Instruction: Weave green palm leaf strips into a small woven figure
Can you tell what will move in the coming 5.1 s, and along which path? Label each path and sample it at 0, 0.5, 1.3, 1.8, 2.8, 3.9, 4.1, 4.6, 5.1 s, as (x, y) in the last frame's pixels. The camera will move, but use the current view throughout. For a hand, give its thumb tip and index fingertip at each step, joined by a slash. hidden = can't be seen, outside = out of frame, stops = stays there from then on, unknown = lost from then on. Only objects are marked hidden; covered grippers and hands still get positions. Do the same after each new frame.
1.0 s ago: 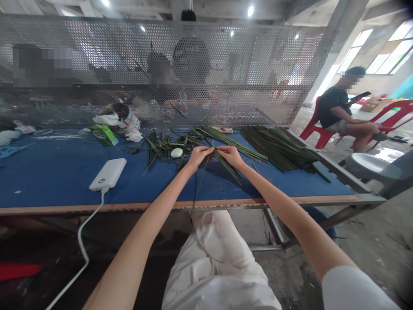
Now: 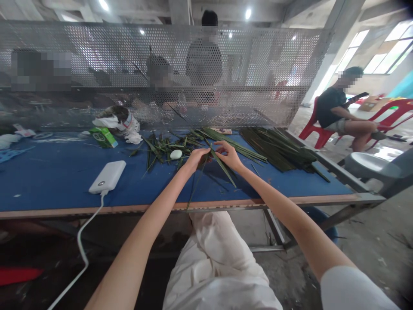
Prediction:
left hand: (212, 148)/(212, 153) (214, 152)/(214, 155) (216, 154)/(215, 157) (218, 154)/(217, 153) (216, 151)/(215, 154) (213, 162)/(215, 162) (213, 159)/(216, 160) (218, 154)/(218, 154) (216, 152)/(215, 154)
right hand: (215, 153)/(213, 145) (215, 151)/(215, 151) (216, 150)/(219, 153) (216, 148)/(218, 151) (215, 150)/(213, 149) (209, 157)/(211, 153) (210, 155)/(215, 157) (215, 150)/(216, 154) (216, 151)/(215, 153)

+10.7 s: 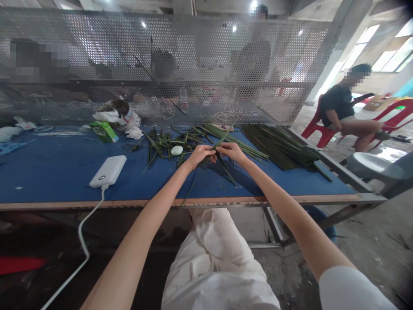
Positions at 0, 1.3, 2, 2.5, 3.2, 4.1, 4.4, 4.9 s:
right hand: (216, 149)/(218, 153) (215, 150)/(218, 154) (217, 145)/(218, 152) (227, 141)/(223, 136) (217, 145)/(217, 146) (218, 146)/(219, 144) stops

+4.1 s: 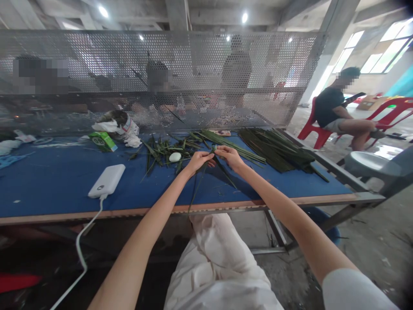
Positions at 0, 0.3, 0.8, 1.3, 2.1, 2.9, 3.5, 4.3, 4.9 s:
left hand: (216, 154)/(215, 160) (217, 155)/(216, 161) (218, 156)/(216, 161) (216, 154)/(215, 160) (209, 148)/(208, 156) (211, 150)/(209, 156) (212, 149)/(211, 156) (209, 149)/(208, 155) (213, 152)/(209, 155)
right hand: (215, 152)/(217, 149) (217, 151)/(218, 149) (216, 151)/(217, 148) (214, 152)/(211, 148) (212, 157)/(210, 153) (210, 155)/(218, 161) (213, 158)/(220, 162) (212, 155)/(219, 161) (213, 154)/(214, 158)

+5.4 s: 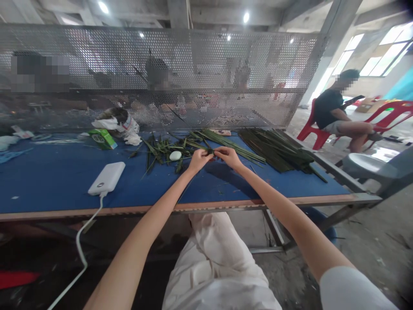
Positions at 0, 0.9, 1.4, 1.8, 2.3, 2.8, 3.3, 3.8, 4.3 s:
left hand: (215, 155)/(214, 155) (213, 150)/(212, 153) (205, 146)/(206, 150) (210, 150)/(210, 152) (211, 151)/(213, 153) (211, 151)/(212, 153) (212, 151)/(212, 153) (214, 150)/(214, 152) (216, 153)/(215, 152)

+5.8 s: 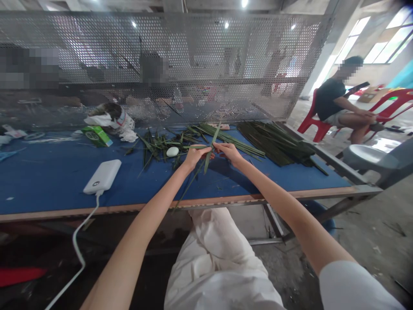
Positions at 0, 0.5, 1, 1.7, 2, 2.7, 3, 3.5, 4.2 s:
right hand: (213, 143)/(214, 151) (212, 145)/(211, 151) (216, 143)/(220, 150) (212, 145)/(218, 153) (218, 138)/(220, 144) (214, 145)/(215, 148) (217, 142)/(219, 147) (214, 143)/(220, 147) (212, 145)/(216, 152)

